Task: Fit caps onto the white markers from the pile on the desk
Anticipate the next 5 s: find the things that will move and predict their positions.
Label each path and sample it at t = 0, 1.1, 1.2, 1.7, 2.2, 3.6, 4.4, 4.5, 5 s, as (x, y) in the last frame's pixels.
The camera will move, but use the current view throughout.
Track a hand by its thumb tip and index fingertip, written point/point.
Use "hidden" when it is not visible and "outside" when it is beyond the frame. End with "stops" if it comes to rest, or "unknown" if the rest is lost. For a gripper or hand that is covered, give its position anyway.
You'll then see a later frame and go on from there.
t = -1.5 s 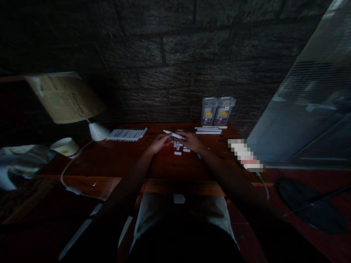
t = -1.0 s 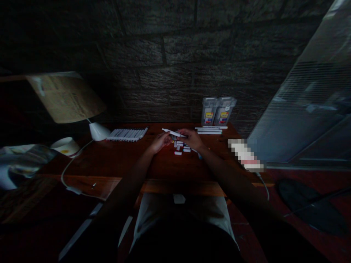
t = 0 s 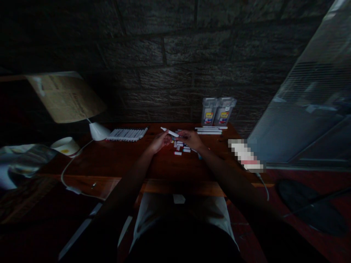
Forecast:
white marker: (171, 132) (171, 133) (171, 133) (172, 133) (180, 126) (180, 131) (180, 132) (180, 132) (182, 129)
left hand: (170, 129)/(170, 137) (171, 133)/(172, 136) (172, 133)/(172, 137) (173, 132)/(176, 133) stops
right hand: (176, 139)/(176, 137) (175, 139)/(174, 136) (175, 139)/(173, 136) (176, 138)/(174, 139) (180, 129)/(178, 129) (179, 130)/(180, 136) (178, 131)/(180, 138) (178, 131)/(180, 138) (181, 129)/(180, 132)

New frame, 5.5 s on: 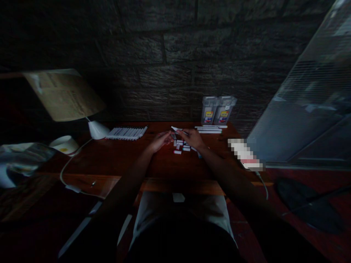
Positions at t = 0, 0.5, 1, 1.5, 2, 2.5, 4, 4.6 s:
white marker: (180, 131) (181, 130) (178, 130) (173, 133) (167, 136) stops
right hand: (177, 130)/(178, 136) (178, 129)/(180, 137) (180, 133)/(176, 130) (175, 138)/(173, 134) (181, 137)/(179, 138) (178, 141)/(178, 141) (178, 140)/(176, 140) (178, 136)/(176, 135)

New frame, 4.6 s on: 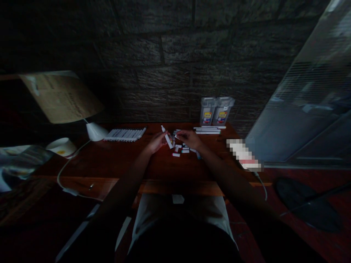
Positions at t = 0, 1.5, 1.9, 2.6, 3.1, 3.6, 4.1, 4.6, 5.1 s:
white marker cap: (178, 136) (178, 136) (180, 137) (180, 138) (188, 140) (187, 141) hidden hidden hidden
right hand: (177, 137)/(175, 136) (177, 138)/(178, 135) (179, 140)/(177, 137) (180, 139)/(175, 139) (189, 136)/(186, 135) (188, 136)/(188, 136) (184, 138)/(185, 139) (183, 132)/(183, 133) (184, 132)/(180, 132)

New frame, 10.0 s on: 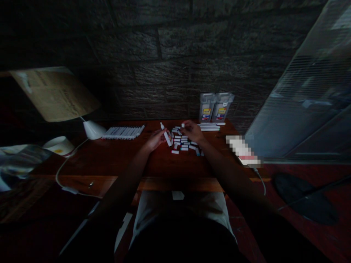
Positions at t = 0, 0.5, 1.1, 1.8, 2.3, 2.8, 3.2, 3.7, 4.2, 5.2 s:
white marker: (166, 134) (166, 134) (163, 136) (167, 137) (167, 137) (168, 137) (168, 138) (167, 139) (172, 134) (173, 135)
left hand: (168, 127)/(168, 132) (168, 127)/(168, 132) (169, 129)/(172, 134) (173, 134)/(173, 134) (173, 135)/(171, 138) (174, 136)/(172, 138) (175, 137)/(173, 139) (174, 135)/(171, 140) (172, 132)/(175, 138) (174, 136)/(172, 137)
right hand: (181, 129)/(181, 125) (178, 131)/(182, 126) (181, 127)/(179, 126) (180, 122)/(181, 123) (178, 123)/(180, 125) (177, 124)/(180, 126) (175, 128)/(176, 127) (174, 132)/(174, 126) (176, 129)/(178, 123) (176, 128)/(178, 127)

